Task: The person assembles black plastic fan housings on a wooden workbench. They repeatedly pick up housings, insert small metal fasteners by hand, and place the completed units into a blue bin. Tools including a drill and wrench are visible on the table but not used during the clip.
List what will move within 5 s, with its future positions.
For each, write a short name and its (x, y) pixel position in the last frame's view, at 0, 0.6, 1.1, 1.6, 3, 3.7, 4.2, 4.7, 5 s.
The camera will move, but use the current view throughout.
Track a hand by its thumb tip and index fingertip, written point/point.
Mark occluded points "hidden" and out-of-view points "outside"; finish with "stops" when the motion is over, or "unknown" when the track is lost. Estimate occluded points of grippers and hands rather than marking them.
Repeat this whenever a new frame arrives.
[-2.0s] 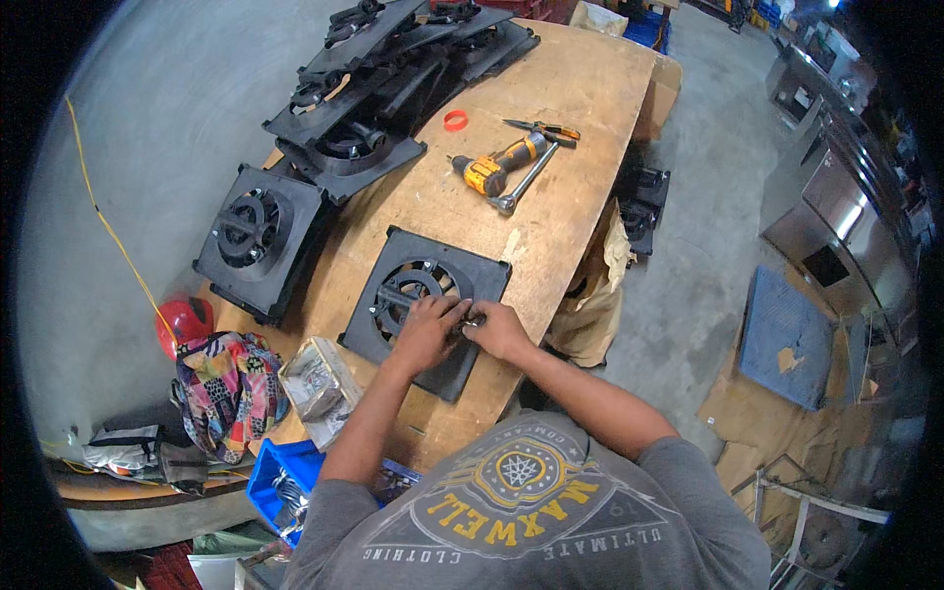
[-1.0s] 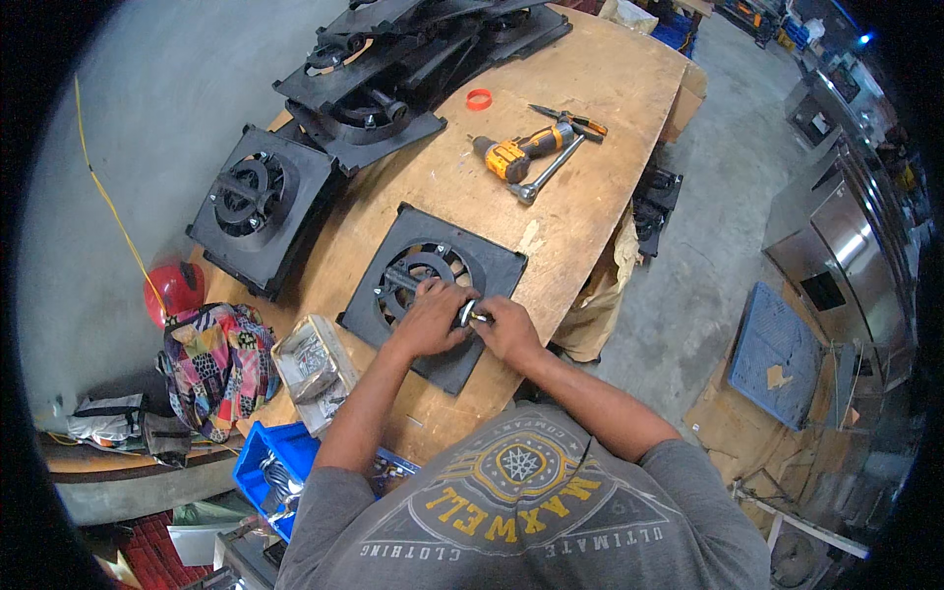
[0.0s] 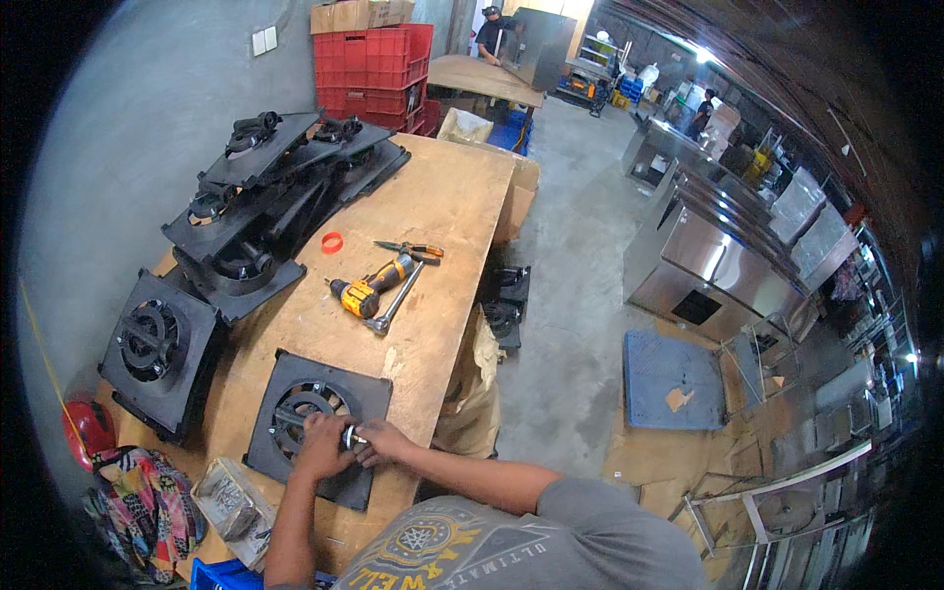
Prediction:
small brass fitting: (360, 440) (360, 439) (363, 437) (377, 431) stops
right hand: (354, 428)/(356, 433) (359, 440)/(367, 436) (359, 441)/(367, 440) (374, 424)/(381, 445) (368, 440)/(376, 436) (367, 439)/(379, 431) (367, 436)/(376, 435) stops

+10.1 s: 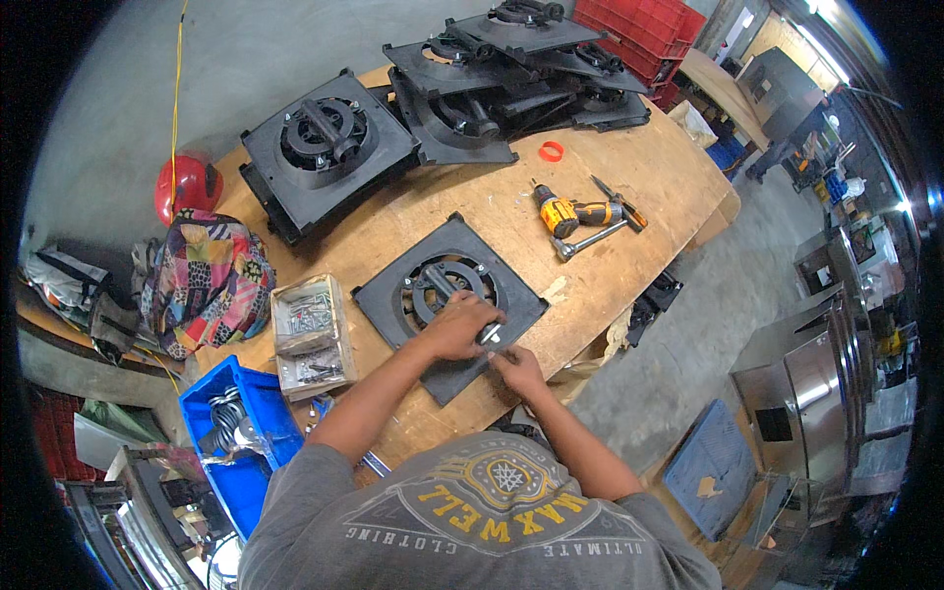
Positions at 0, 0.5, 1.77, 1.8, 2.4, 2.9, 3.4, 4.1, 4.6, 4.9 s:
square black housing with round grille: (448, 301) (448, 302) (537, 345) (550, 345) (662, 435) (668, 327) (665, 272) (667, 282) stops
left hand: (483, 349)/(500, 320) (485, 346)/(500, 318) (381, 338)/(375, 321) (387, 337)/(381, 321) (682, 249)/(690, 233) (686, 230)/(685, 210) (687, 234)/(683, 214) (687, 238)/(684, 217) (671, 245)/(668, 224) (350, 125)/(320, 114)
right hand: (489, 349)/(493, 352) (495, 332)/(487, 346) (530, 362)/(528, 339) (546, 370)/(546, 345) (661, 440)/(670, 435) (663, 339)/(664, 331) (657, 273)/(654, 275) (612, 395)/(609, 396) (690, 335)/(689, 336) (646, 321)/(645, 322)

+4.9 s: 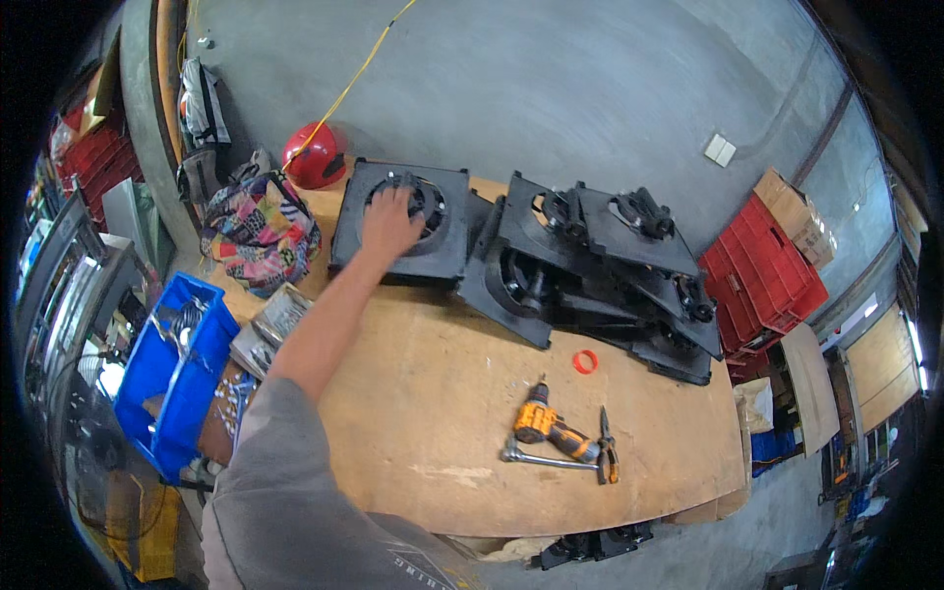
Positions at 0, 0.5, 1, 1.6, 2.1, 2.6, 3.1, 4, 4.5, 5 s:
square black housing with round grille: (403, 217) (414, 217) (398, 368) (408, 382) (405, 382) (405, 382) (402, 381) stops
small dark spring: hidden hidden hidden hidden hidden hidden hidden (167, 404) (179, 397) (209, 382)
left hand: (423, 219)/(409, 192) (416, 197)/(402, 170) (391, 363)/(389, 314) (403, 342)/(391, 317) (194, 347)/(189, 331) (187, 393)/(189, 383) (205, 405)/(206, 398) (173, 406)/(173, 397) (186, 398)/(186, 387) (208, 388)/(210, 379)
right hand: (553, 557)/(553, 557) (523, 551)/(525, 552) outside (520, 585)/(520, 586) (533, 472)/(535, 466) (381, 403)/(385, 394) (364, 439)/(368, 431) (252, 411)/(260, 411) (245, 422)/(257, 420) (232, 385)/(227, 378)

